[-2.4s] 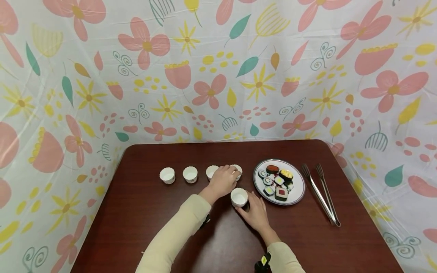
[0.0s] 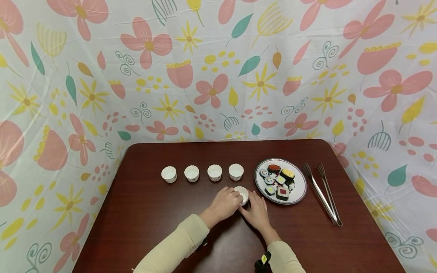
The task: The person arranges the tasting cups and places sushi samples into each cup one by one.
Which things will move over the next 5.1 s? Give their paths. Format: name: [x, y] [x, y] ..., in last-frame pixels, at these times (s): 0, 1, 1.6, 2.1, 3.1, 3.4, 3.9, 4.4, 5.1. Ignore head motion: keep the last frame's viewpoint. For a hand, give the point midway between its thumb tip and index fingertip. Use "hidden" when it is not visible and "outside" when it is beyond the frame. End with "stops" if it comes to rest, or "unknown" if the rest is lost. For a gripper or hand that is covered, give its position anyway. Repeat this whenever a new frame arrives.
white paper cup: [240, 194] [237, 187] [219, 186] [199, 188] [172, 196] [167, 198] [163, 197] stops
left hand: [247, 203] [241, 195] [225, 192] [206, 194] [178, 204] [174, 205] [171, 204] [172, 204] [188, 194]

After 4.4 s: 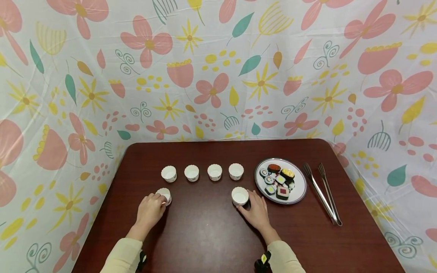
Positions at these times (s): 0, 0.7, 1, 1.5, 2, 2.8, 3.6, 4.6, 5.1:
left hand: [172, 203] [189, 193] [200, 192] [217, 191] [236, 195] [247, 201] [245, 202] [246, 200] [239, 198]

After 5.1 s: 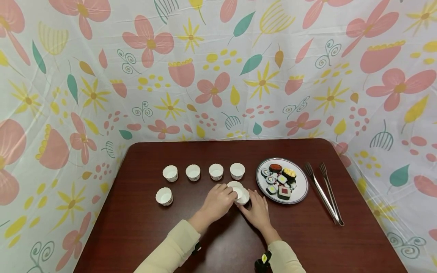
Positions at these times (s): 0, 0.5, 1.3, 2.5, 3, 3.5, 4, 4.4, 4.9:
white paper cup: [235, 190] [221, 190] [200, 193] [191, 196] stops
left hand: [240, 197] [227, 196] [205, 199] [198, 202] [204, 197] [219, 192] [237, 193] [245, 197] [250, 201]

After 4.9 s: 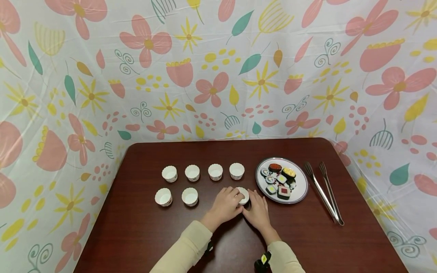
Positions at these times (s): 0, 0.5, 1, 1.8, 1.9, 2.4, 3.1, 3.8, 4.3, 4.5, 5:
white paper cup: [241, 195] [241, 195] [241, 194] [238, 190] [237, 189] [225, 189] [219, 193] stops
left hand: [249, 201] [248, 203] [248, 202] [244, 198] [243, 197] [232, 195] [226, 199] stops

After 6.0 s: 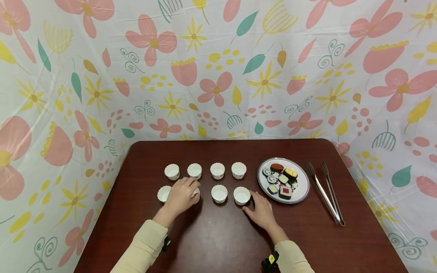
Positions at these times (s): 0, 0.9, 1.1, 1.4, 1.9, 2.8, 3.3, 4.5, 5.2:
left hand: [205, 189] [184, 173] [182, 171] stops
right hand: [254, 199] [261, 201] [263, 202] [270, 201] [290, 197] [319, 197] [332, 195] [338, 196] [339, 199]

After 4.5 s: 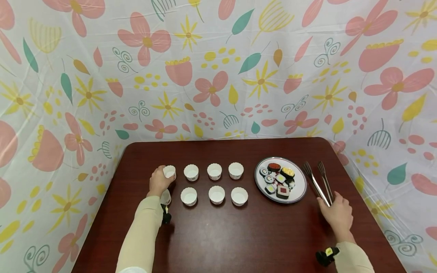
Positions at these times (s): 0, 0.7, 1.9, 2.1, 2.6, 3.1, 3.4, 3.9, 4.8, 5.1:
metal tongs: [323, 191] [323, 189] [326, 190] [327, 188] [321, 181] [314, 181] stops
right hand: [335, 195] [336, 198] [342, 199] [343, 197] [338, 192] [331, 189] [329, 188] stops

